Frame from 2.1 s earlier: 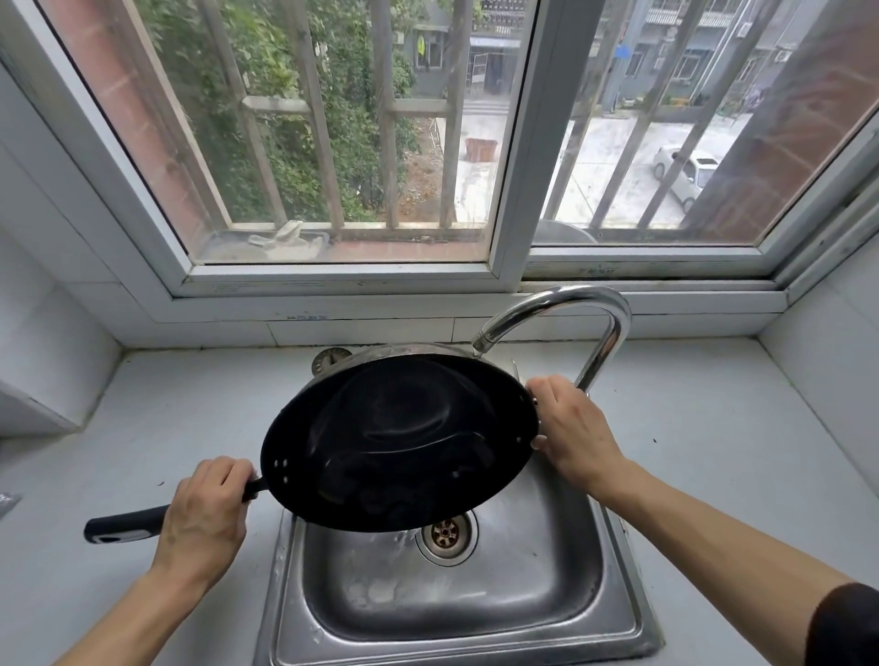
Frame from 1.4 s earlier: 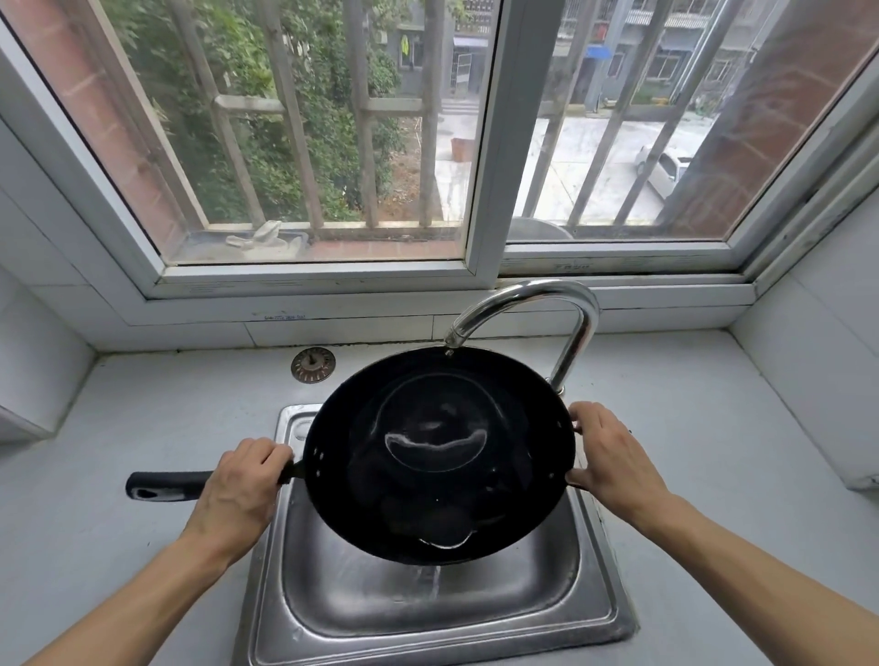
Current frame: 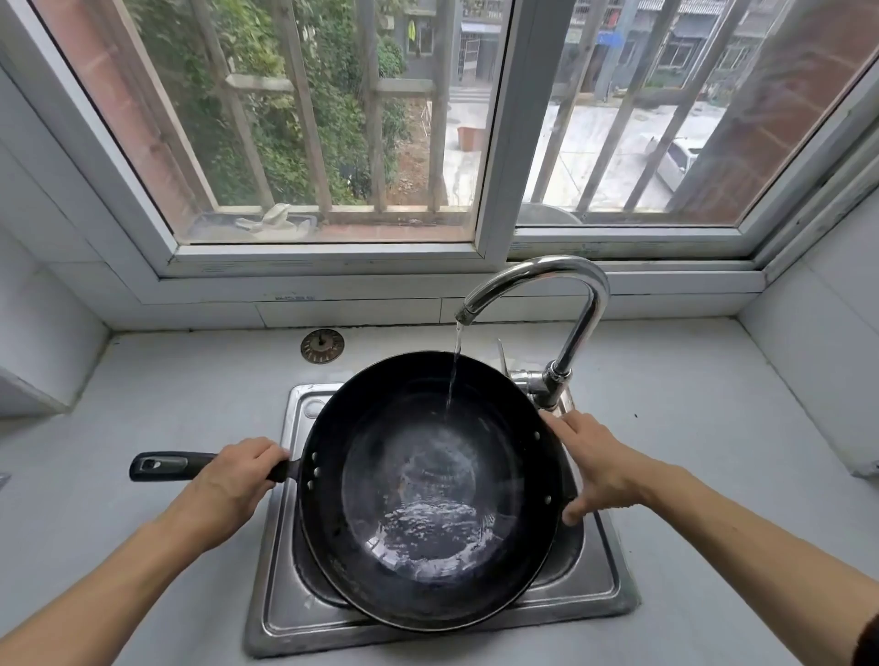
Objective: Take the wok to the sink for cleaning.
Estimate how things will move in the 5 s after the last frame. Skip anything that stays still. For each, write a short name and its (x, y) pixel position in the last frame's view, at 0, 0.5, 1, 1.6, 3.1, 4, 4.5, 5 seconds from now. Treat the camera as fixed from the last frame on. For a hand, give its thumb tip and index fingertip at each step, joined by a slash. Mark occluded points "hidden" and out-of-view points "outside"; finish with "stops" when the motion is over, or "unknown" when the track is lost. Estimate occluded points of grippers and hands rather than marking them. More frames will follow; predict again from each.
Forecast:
black wok with long handle: (431, 490) (432, 490) (430, 490) (431, 501) (414, 459) (422, 442) (433, 439) (453, 440)
left hand: (270, 488)/(286, 467) (263, 483)/(289, 462) (261, 472)/(275, 473) (258, 496)/(261, 474) (251, 460)/(254, 453) (269, 444)/(274, 434) (277, 435)/(284, 426) (298, 418)/(307, 409)
right hand: (559, 519)/(542, 405) (587, 487)/(555, 446) (565, 455)/(552, 444) (598, 447)/(588, 429) (554, 442)/(572, 423) (556, 425)/(566, 403) (565, 423)/(579, 408) (585, 438)/(599, 424)

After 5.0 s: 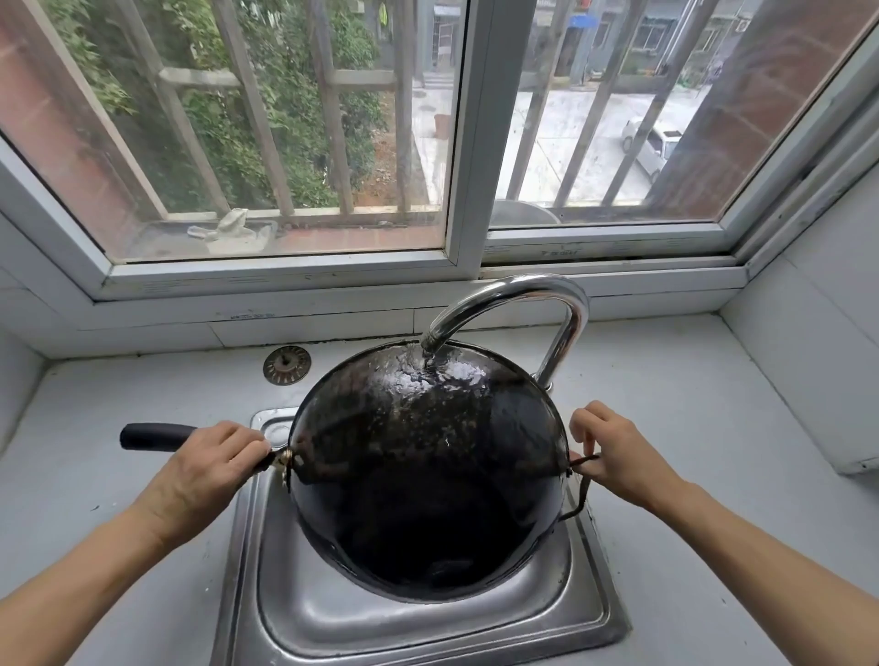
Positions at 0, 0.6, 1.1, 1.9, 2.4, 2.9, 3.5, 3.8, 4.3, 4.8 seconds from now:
black wok with long handle: (427, 470) (457, 465) (444, 458) (359, 453) (354, 455) (373, 554) (394, 590) (389, 587) (390, 536) (394, 547)
left hand: (255, 455)/(264, 445) (284, 418)/(298, 421) (268, 423)/(281, 425) (184, 471)/(188, 464) (178, 480)/(178, 474) (176, 553)/(179, 542) (159, 602)/(179, 581) (155, 595)/(170, 577) (168, 559)/(192, 535) (170, 589)/(203, 552)
right hand: (568, 458)/(582, 444) (598, 487)/(605, 469) (586, 469)/(595, 456) (513, 425)/(518, 410) (503, 414)/(512, 405) (550, 475)/(535, 461) (592, 526)/(536, 477) (590, 529)/(534, 477) (575, 510)/(529, 459) (573, 530)/(529, 470)

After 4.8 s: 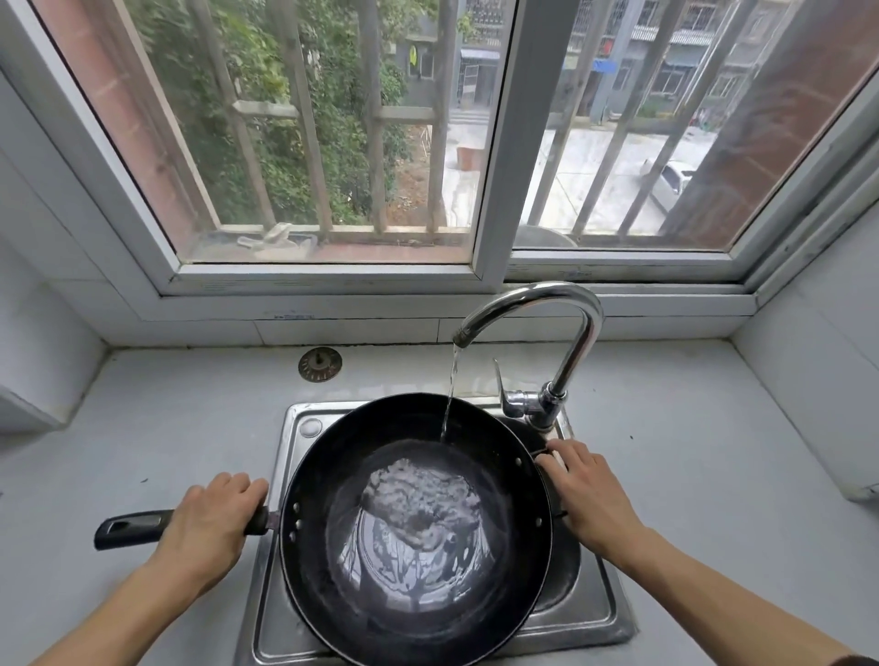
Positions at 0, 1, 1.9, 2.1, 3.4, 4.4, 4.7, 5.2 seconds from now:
black wok with long handle: (415, 531) (414, 523) (415, 528) (414, 531) (400, 444) (388, 449) (390, 447) (391, 489)
left hand: (212, 554)/(244, 521) (255, 556)/(256, 539) (261, 536)/(267, 519) (261, 535)/(266, 518) (237, 497)/(240, 478) (220, 498)/(220, 498) (217, 503)/(213, 505) (205, 552)/(209, 536)
right hand: (584, 530)/(543, 471) (487, 414)/(493, 380) (501, 425)/(504, 385) (524, 484)/(517, 420) (552, 476)/(530, 403) (527, 469)/(521, 413) (523, 459)/(523, 404) (558, 515)/(530, 430)

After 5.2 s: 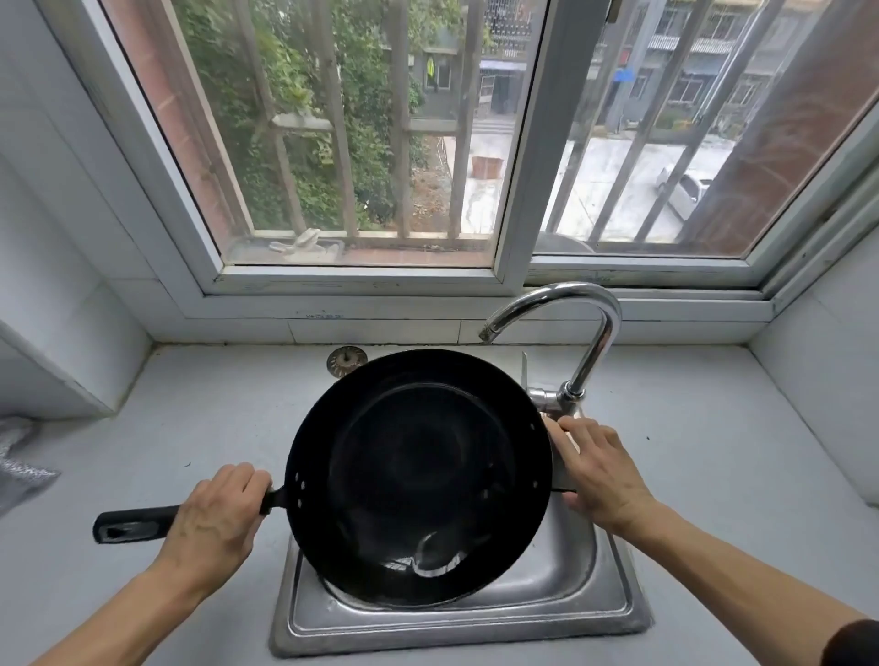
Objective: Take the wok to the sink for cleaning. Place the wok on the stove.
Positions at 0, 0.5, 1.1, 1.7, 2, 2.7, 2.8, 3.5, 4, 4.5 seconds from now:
black wok with long handle: (418, 477) (414, 496) (514, 614) outside outside outside outside outside outside outside
left hand: (248, 528)/(254, 513) (230, 503)/(233, 482) (308, 564)/(321, 548) outside outside outside outside outside outside outside
right hand: (576, 506)/(549, 425) (584, 524)/(560, 423) outside/(710, 568) outside outside outside outside outside outside outside

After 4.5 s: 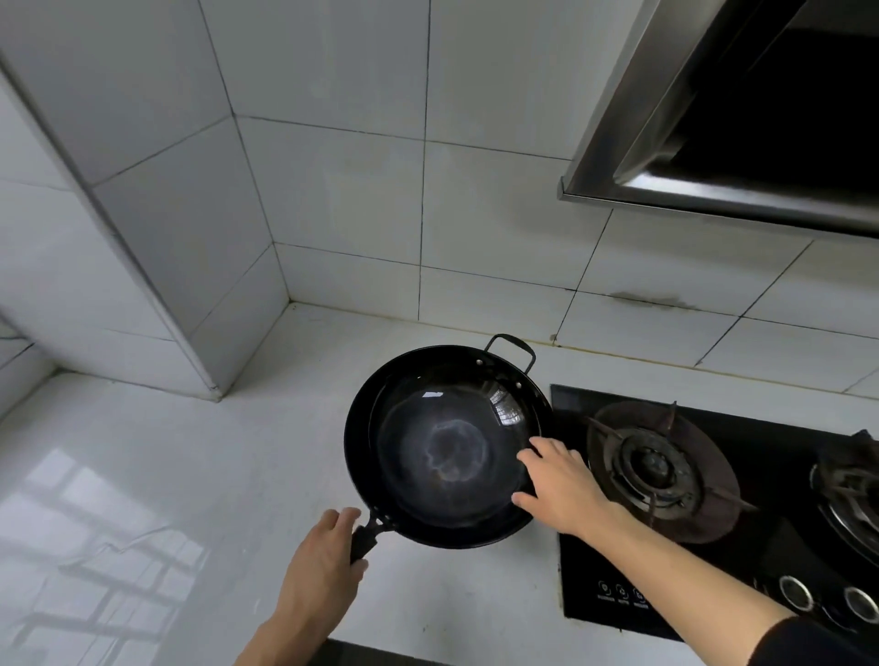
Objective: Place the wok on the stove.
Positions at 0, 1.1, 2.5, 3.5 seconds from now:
black wok with long handle: (448, 446) (463, 443) (478, 446) (516, 476)
left hand: (366, 561)/(361, 521) (458, 600)/(439, 569) (464, 597)/(461, 579) outside
right hand: (512, 490)/(519, 450) (537, 522)/(542, 494) (469, 623)/(477, 593) outside/(503, 649)

